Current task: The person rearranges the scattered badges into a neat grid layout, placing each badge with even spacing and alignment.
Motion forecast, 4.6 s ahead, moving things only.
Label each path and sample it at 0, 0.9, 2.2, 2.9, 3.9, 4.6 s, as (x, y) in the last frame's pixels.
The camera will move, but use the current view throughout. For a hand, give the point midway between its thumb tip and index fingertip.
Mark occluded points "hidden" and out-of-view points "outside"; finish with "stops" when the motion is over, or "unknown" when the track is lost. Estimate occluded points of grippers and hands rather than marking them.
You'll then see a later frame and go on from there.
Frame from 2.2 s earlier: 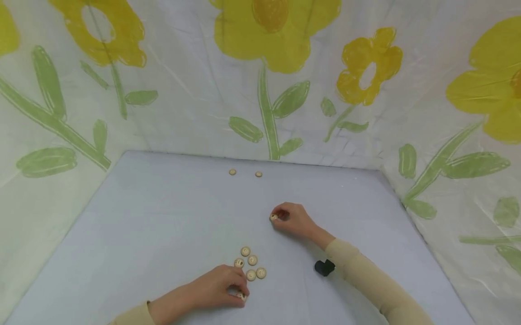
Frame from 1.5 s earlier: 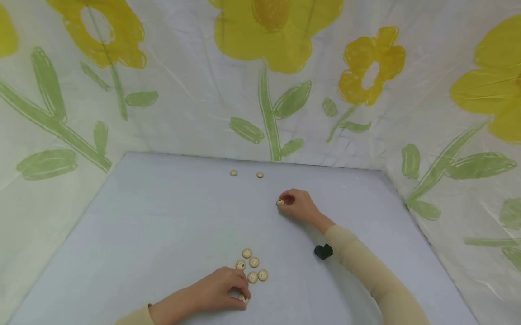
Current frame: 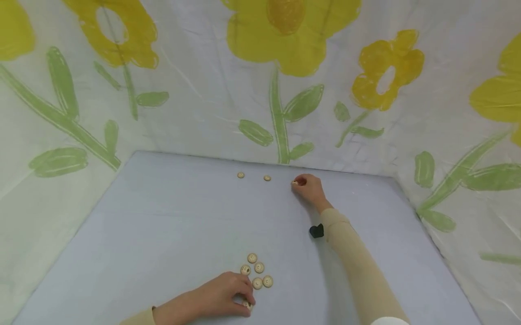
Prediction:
right hand: (291, 183) (292, 181) (293, 189) (289, 202) (286, 219) (281, 238)

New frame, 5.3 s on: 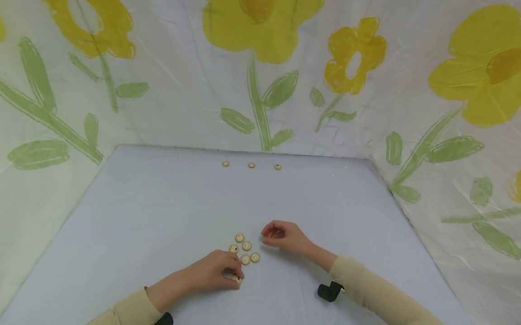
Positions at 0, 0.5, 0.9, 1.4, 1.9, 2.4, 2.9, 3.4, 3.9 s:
round wooden badge: (237, 278) (237, 278) (237, 278) (237, 278) (237, 278) (237, 279) (236, 278) (233, 268) (231, 252)
left hand: (238, 283) (238, 283) (238, 283) (238, 283) (238, 283) (238, 282) (237, 281) (235, 270) (233, 254)
right hand: (260, 239) (259, 248) (258, 254) (256, 257) (252, 259) stops

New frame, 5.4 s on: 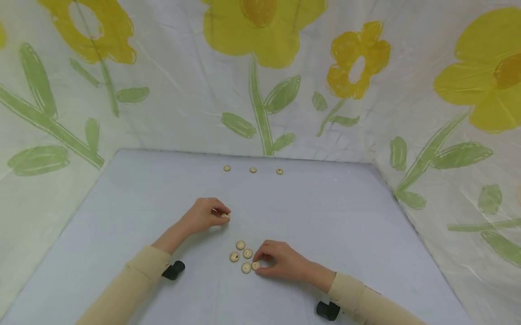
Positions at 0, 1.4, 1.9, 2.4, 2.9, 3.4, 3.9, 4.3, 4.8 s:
round wooden badge: (225, 216) (223, 190) (224, 185) stops
left hand: (225, 217) (222, 190) (223, 185) stops

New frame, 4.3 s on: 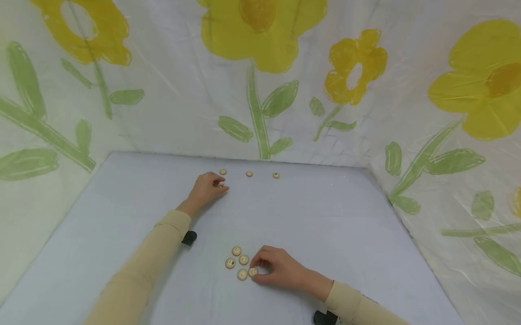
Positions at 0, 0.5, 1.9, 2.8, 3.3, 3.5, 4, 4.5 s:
left hand: (222, 185) (223, 186) (224, 213) (224, 241) (225, 257) (226, 260) (225, 266) (227, 265)

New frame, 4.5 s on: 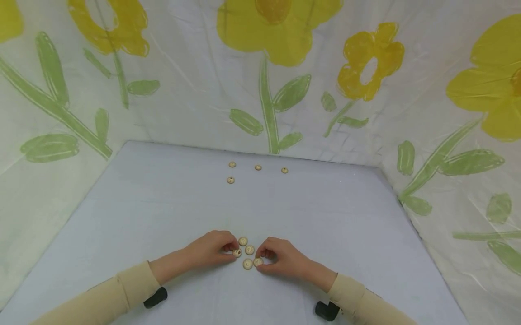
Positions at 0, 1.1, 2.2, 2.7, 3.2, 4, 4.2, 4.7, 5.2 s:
round wooden badge: (258, 262) (259, 258) (258, 218) (257, 202) (256, 189) (256, 184) stops
right hand: (254, 264) (255, 260) (254, 218) (254, 203) (254, 191) (254, 184) stops

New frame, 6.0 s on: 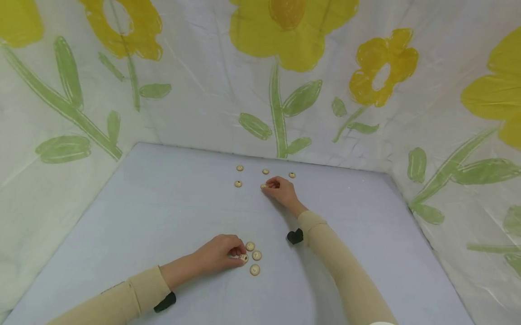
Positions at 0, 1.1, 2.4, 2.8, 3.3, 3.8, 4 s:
right hand: (262, 186) (264, 192) (261, 227) (260, 240) (255, 259) (252, 270) (252, 272)

